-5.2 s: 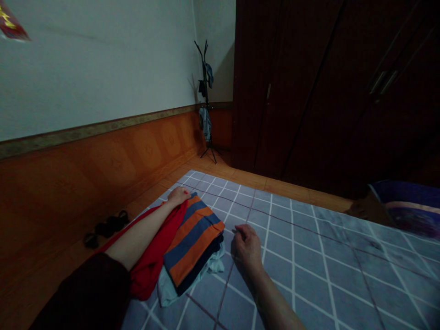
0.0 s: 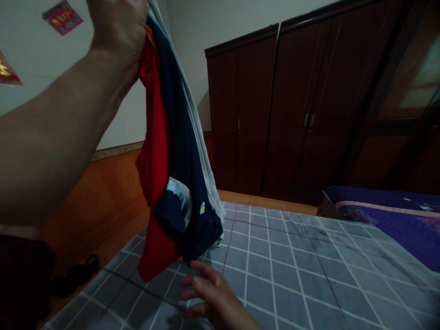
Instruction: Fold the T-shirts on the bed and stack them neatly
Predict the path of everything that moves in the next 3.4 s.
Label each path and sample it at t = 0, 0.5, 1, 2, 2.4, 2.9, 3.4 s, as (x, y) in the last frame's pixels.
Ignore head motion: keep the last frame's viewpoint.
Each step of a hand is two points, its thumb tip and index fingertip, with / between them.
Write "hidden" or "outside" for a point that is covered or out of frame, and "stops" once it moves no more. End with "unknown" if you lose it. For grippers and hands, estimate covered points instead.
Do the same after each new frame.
red T-shirt: hidden hidden (134, 309) (153, 252) stops
orange and blue striped T-shirt: hidden hidden (178, 217) (200, 199) stops
pale blue-grey T-shirt: hidden hidden (191, 244) (199, 229) (199, 229) (199, 229) (202, 233)

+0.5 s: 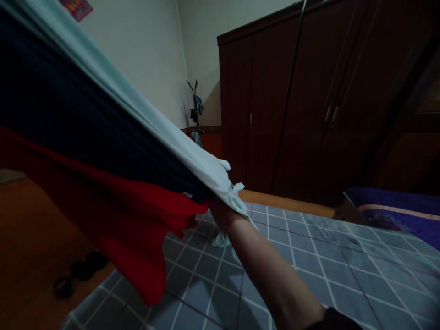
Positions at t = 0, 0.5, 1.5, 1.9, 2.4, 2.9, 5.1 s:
red T-shirt: hidden (154, 312) (173, 257) stops
orange and blue striped T-shirt: hidden (191, 215) (212, 197) stops
navy T-shirt: hidden (181, 233) (203, 227) stops
pale blue-grey T-shirt: hidden (210, 247) (216, 230) (216, 230) (216, 230) (221, 236) (307, 285)

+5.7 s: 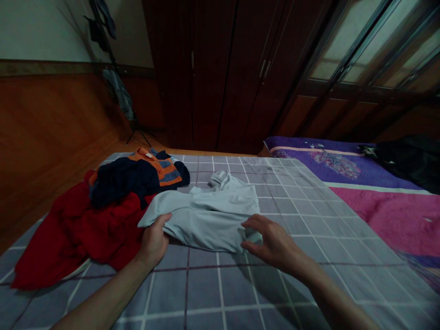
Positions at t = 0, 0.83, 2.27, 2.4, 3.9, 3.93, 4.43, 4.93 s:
pale blue-grey T-shirt: (206, 215) (210, 207) (189, 191) (196, 213) outside (284, 22) (241, 251) (242, 249)
left hand: (171, 211)/(169, 201) (214, 219)/(222, 213) (196, 101)/(208, 97) (201, 154)/(209, 154) unknown
right hand: (247, 240)/(242, 224) (234, 219)/(235, 220) (182, 250)/(186, 214) (198, 227)/(195, 213) unknown

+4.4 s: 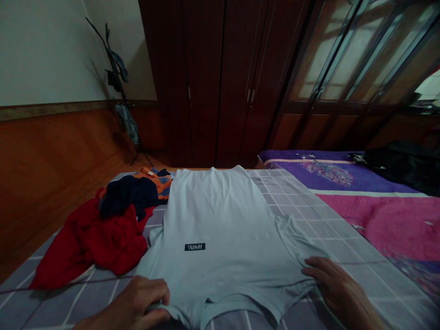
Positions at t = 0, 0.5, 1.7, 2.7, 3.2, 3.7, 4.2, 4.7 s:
pale blue-grey T-shirt: (220, 243) (219, 244) (216, 236) (214, 232) (215, 233) (214, 233) (216, 232) (219, 253)
left hand: (170, 312)/(160, 310) (160, 287)/(164, 282) (238, 314)/(264, 304) (250, 245)/(253, 241) (261, 230)/(261, 223) (276, 229)/(274, 221) (281, 226)/(290, 223) (227, 234)/(236, 224)
right hand: (319, 280)/(302, 271) (320, 256)/(319, 247) (334, 255)/(336, 260) (276, 270)/(260, 255) (299, 292)/(294, 283) (326, 300)/(325, 303) (328, 298)/(327, 303) (318, 300)/(325, 281)

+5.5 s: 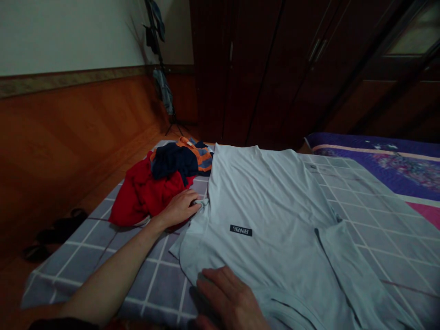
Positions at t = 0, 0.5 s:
left hand: (201, 205)/(202, 206) (194, 193)/(191, 189)
right hand: (196, 320)/(196, 288) (202, 292)/(199, 297)

